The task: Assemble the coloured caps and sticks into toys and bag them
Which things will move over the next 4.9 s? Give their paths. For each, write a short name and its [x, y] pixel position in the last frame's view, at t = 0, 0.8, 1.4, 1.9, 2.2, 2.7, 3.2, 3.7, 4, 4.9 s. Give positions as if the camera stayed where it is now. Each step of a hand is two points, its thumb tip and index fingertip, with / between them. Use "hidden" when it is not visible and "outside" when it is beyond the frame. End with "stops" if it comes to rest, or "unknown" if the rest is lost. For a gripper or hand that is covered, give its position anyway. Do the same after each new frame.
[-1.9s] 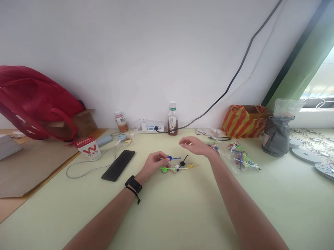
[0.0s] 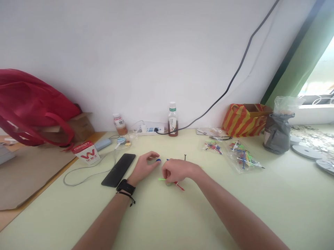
green cap: [167, 170] [166, 162] stops
green stick: [163, 180] [166, 167] [168, 161] hidden hidden hidden hidden hidden hidden [173, 166]
red cap: [174, 178] [174, 178] [174, 178] [174, 178] [177, 178] [161, 152] [159, 161] [158, 167] stops
red stick: [180, 187] [180, 187] [180, 187] [180, 187] [176, 179] [165, 149] [163, 153] [166, 155] [167, 157] hidden
white cap: [183, 175] [183, 175] [183, 175] [183, 175] [183, 175] [183, 175] [183, 175] [183, 175] [183, 175] [166, 152]
white stick: [181, 183] [181, 183] [181, 183] [181, 183] [181, 183] [181, 183] [181, 183] [181, 183] [181, 183] [168, 152]
left hand: [161, 162]/[161, 158] [167, 163]/[166, 164] [165, 162]/[167, 160] [158, 153]/[159, 153] [158, 153]/[158, 154] [164, 157]/[162, 149] [165, 161]/[164, 159] [160, 170]/[161, 167] [161, 166]/[164, 161] [168, 161]/[170, 155]
right hand: [168, 184]/[169, 180] [168, 158]/[168, 157] [169, 162]/[169, 160] [173, 177]/[175, 174] [178, 174]/[173, 175] [165, 150]/[166, 150] [164, 157]/[164, 157] [170, 164]/[170, 161] [171, 166]/[169, 163] [165, 156]/[164, 153]

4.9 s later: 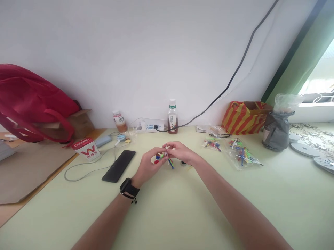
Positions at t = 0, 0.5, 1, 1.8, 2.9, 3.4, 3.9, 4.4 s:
white cap: [165, 149] [163, 156] [162, 162] hidden [163, 162] stops
white stick: [167, 148] [167, 151] hidden hidden [172, 165] stops
black cap: hidden hidden hidden hidden [183, 162] [167, 151] [160, 158] [155, 168]
black stick: hidden hidden hidden [184, 166] [185, 166] [168, 148] [161, 151] [174, 165]
left hand: [167, 157]/[169, 152] [168, 160]/[167, 163] [164, 164]/[167, 158] [173, 175]/[173, 160] [169, 164]/[169, 154] [167, 155]/[168, 148] [160, 163]/[162, 162] [156, 171]/[156, 170]
right hand: [165, 153]/[163, 150] [168, 154]/[169, 156] [169, 157]/[168, 158] [182, 162]/[182, 159] [184, 162]/[183, 157] [169, 154]/[167, 145] [162, 160]/[162, 157] [176, 163]/[173, 157]

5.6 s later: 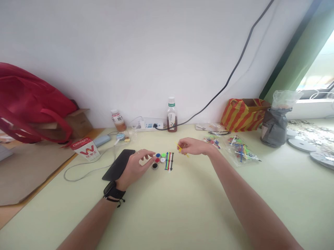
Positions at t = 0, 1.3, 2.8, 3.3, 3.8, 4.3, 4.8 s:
yellow cap: [180, 148] [155, 173] hidden [162, 165] hidden hidden hidden
yellow stick: [184, 152] [181, 165] [173, 166] [170, 165] [169, 165] hidden hidden
left hand: [155, 158]/[156, 155] [157, 160]/[159, 162] [161, 168]/[163, 153] [164, 167]/[162, 151] [162, 165]/[160, 149] [194, 134]/[197, 133] [207, 132]/[205, 135]
right hand: [181, 154]/[179, 152] [170, 154]/[171, 154] [172, 161]/[174, 162] [170, 159]/[170, 161] [167, 153]/[168, 156] [197, 115]/[187, 114] [207, 111]/[197, 108]

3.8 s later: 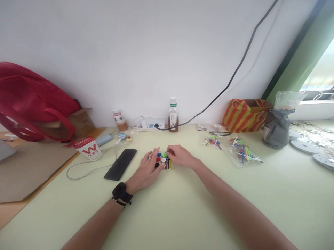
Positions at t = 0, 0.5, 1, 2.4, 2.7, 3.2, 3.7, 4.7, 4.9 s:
black stick: [168, 163] hidden hidden hidden hidden hidden [171, 157] stops
clear plastic bag: [212, 142] [212, 142] [212, 142] [195, 152] [195, 130] [212, 126] stops
green cap: hidden hidden hidden [194, 147] [189, 146] [189, 152] [186, 153] [179, 155] [177, 154]
green stick: hidden hidden hidden [193, 146] [193, 149] [192, 154] [192, 153] [191, 150] [189, 153]
black cap: hidden hidden hidden hidden [195, 152] [209, 158] stops
black stick: hidden hidden hidden hidden [204, 143] [213, 151] stops
blue stick: hidden hidden hidden hidden [205, 134] [201, 142] stops
red stick: hidden hidden hidden hidden [202, 147] [213, 157] stops
left hand: [163, 165]/[161, 149] [195, 134]/[199, 134] [208, 132]/[206, 135] [188, 154]/[187, 144] [193, 153]/[191, 146] [191, 156]/[190, 154] [186, 142]/[183, 142] [180, 159]/[180, 156] [177, 157]/[177, 154]
right hand: [168, 153]/[169, 156] [198, 115]/[189, 115] [209, 111]/[199, 108] [199, 143]/[198, 143] [197, 131]/[198, 129] [225, 125]/[222, 123] [191, 133]/[190, 137] [190, 158]/[186, 154] [196, 149]/[191, 147]

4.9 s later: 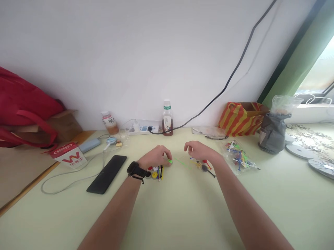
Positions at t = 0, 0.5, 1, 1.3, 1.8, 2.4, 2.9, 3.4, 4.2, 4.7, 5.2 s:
white cap: hidden [194, 152] [180, 144] [177, 148] [174, 160] stops
white stick: [196, 149] [196, 148] [181, 142] [184, 140] [186, 163] stops
yellow cap: [199, 165] [199, 165] [199, 165] [199, 165] [199, 165] [197, 160] [179, 145] [174, 142] [171, 168] [169, 168] [167, 168]
yellow stick: [192, 164] [192, 164] hidden hidden hidden [196, 158] [181, 146] [176, 146] [179, 156] [183, 161] [183, 161]
black cap: [205, 168] [205, 168] [205, 168] [205, 168] [205, 168] [205, 168] [205, 168] [205, 168] [205, 168] [205, 171] [193, 163]
black stick: [210, 173] [210, 173] [210, 173] [210, 173] [210, 173] [210, 173] [210, 173] [210, 173] [210, 173] [208, 172] [195, 163]
left hand: [171, 165]/[170, 162] [171, 163]/[171, 160] [181, 148]/[180, 143] [181, 151]/[180, 150] [176, 163]/[175, 162] [172, 167]/[175, 162] [183, 150]/[182, 144] [177, 144]/[179, 141] [173, 173]/[174, 170] [170, 171]/[174, 162] [175, 168]/[178, 161]
right hand: [191, 156]/[185, 153] [196, 153]/[193, 152] [181, 146]/[182, 145] [181, 147]/[180, 149] [189, 162]/[191, 158] [199, 161]/[197, 159] [177, 146]/[183, 147] [176, 143]/[175, 142] [181, 158]/[181, 155] [205, 175]/[203, 169] [192, 167]/[195, 161]

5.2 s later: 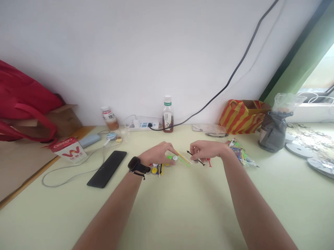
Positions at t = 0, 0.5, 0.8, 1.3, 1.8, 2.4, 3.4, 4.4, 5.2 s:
black cap: [194, 159] [181, 138] [178, 140] [177, 142] [182, 166] [175, 164] stops
black stick: [196, 158] [184, 144] [178, 142] [177, 144] [183, 148] [190, 159] stops
blue cap: hidden hidden hidden hidden hidden [204, 155] [175, 158] [166, 169] [167, 169]
blue stick: [197, 154] [197, 154] [197, 154] [197, 154] [199, 154] [200, 154] [183, 142] [186, 157] [186, 157]
red cap: [207, 159] [207, 159] [207, 159] [207, 159] [207, 159] [207, 159] hidden [202, 149] [180, 139]
red stick: [210, 163] [210, 163] [210, 163] [210, 163] [210, 163] [210, 163] hidden [198, 146] [180, 145]
left hand: [175, 164]/[178, 157] [186, 147]/[185, 140] [180, 144]/[180, 142] [180, 144]/[179, 143] [183, 171]/[183, 168] [176, 164]/[178, 158] [177, 164]/[177, 159] [172, 172]/[166, 162] [182, 142]/[183, 140]
right hand: [192, 163]/[195, 157] [174, 140]/[183, 142] [179, 142]/[178, 141] [179, 145]/[179, 143] [186, 155]/[181, 151] [206, 155]/[204, 154] [184, 148]/[181, 146] [201, 153]/[200, 153] [182, 141]/[181, 140]

